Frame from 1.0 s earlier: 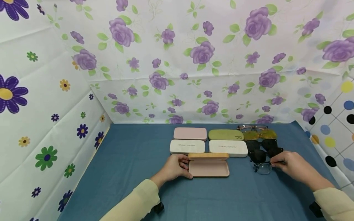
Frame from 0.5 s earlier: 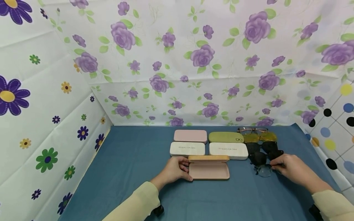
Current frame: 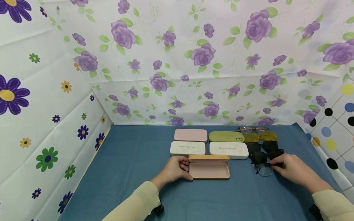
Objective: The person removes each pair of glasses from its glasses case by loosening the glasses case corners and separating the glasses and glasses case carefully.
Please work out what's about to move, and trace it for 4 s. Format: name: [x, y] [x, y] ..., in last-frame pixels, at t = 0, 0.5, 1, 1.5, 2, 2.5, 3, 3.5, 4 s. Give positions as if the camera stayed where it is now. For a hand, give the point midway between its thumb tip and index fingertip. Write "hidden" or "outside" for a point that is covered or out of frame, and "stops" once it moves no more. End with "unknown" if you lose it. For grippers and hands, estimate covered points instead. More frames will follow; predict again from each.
right hand: [266, 164] [264, 158] [236, 145] [224, 149] [223, 153] stops

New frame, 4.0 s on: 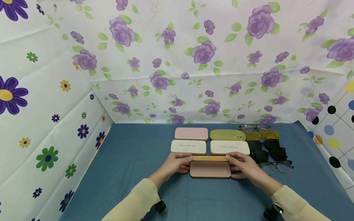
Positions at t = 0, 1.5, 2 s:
orange glasses case: [210, 167] [211, 168] [225, 167]
left hand: [190, 155] [191, 166] [204, 163]
right hand: [223, 154] [224, 165] [237, 164]

